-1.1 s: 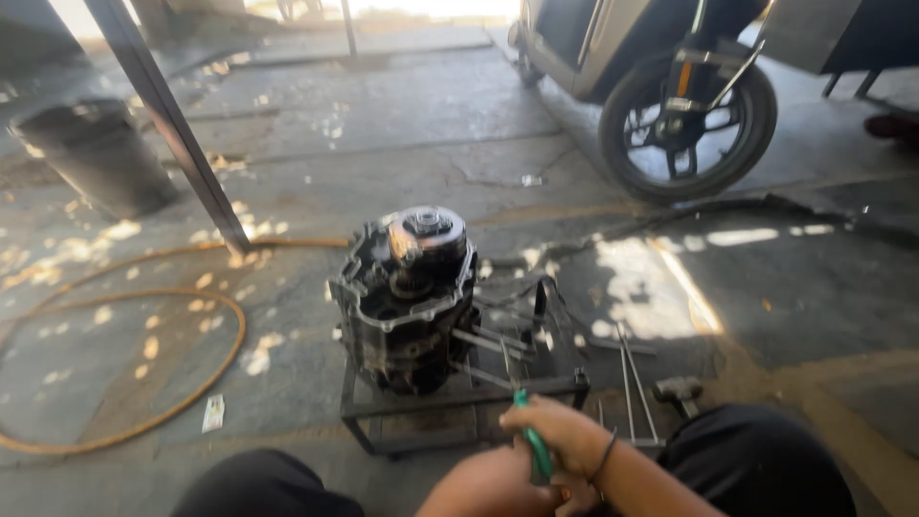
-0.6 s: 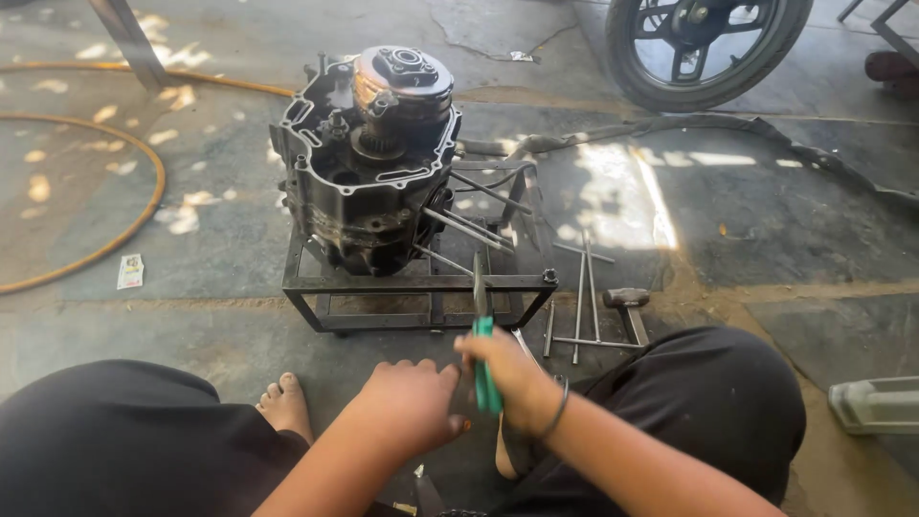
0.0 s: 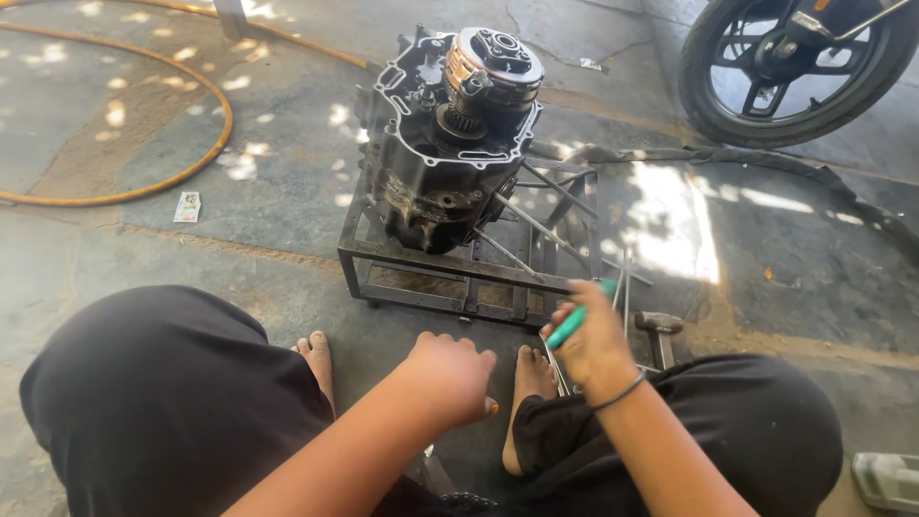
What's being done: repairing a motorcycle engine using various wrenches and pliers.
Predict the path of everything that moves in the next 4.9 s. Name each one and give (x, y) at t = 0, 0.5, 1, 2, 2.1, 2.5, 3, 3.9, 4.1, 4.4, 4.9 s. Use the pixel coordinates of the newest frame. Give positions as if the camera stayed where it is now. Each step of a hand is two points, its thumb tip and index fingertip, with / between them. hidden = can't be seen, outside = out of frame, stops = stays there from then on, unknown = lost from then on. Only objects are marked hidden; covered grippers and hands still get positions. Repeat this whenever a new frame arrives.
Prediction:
green-handled long-nose pliers: (595, 297) (592, 280) (599, 290) (576, 300) (590, 284) (563, 283) (535, 289) (569, 277) (600, 291) (586, 278) (583, 288)
left hand: (492, 413)/(479, 367) (462, 416)/(446, 376) (463, 428)/(451, 383) (466, 429)/(453, 385) (463, 426)/(451, 383) (464, 427)/(452, 384) (454, 413)/(446, 377) (449, 409)/(442, 368) stops
right hand: (587, 284)/(586, 299) (583, 267)/(582, 277) (579, 269)/(580, 281) (574, 268)/(570, 288) (577, 266)/(574, 284) (554, 270)/(554, 286) (513, 281)/(520, 292) (547, 280)/(556, 279) (571, 279)/(580, 284) (561, 271)/(572, 271) (555, 268)/(557, 277)

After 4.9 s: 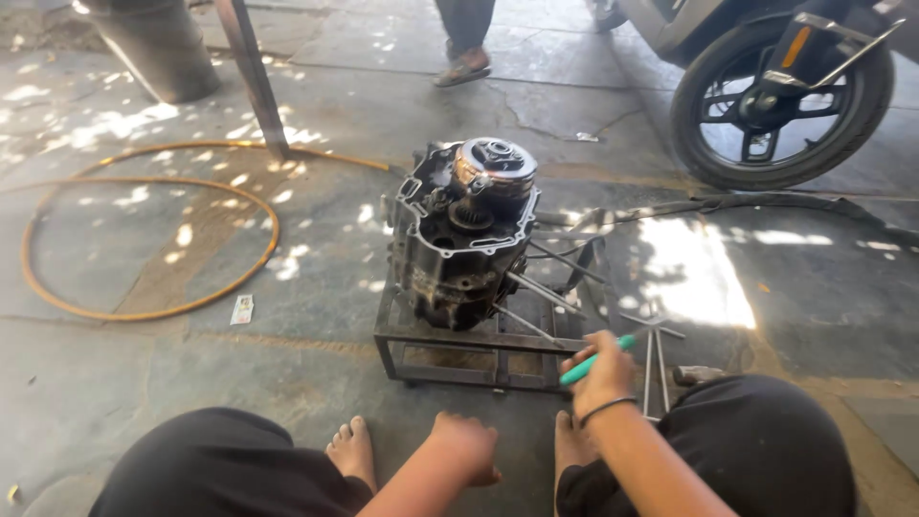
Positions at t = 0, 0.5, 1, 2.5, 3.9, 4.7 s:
green-handled long-nose pliers: (610, 352) (583, 339) (576, 335) (634, 343) (594, 394) (596, 382)
left hand: (497, 480)/(483, 442) (498, 479)/(483, 443) (508, 481)/(493, 443) (506, 477)/(499, 445) (501, 508)/(489, 470) (499, 496)/(487, 462)
right hand: (581, 334)/(583, 343) (558, 342)/(569, 339) (553, 339)/(560, 336) (605, 334)/(607, 343) (561, 382)/(577, 395) (563, 364)/(569, 373)

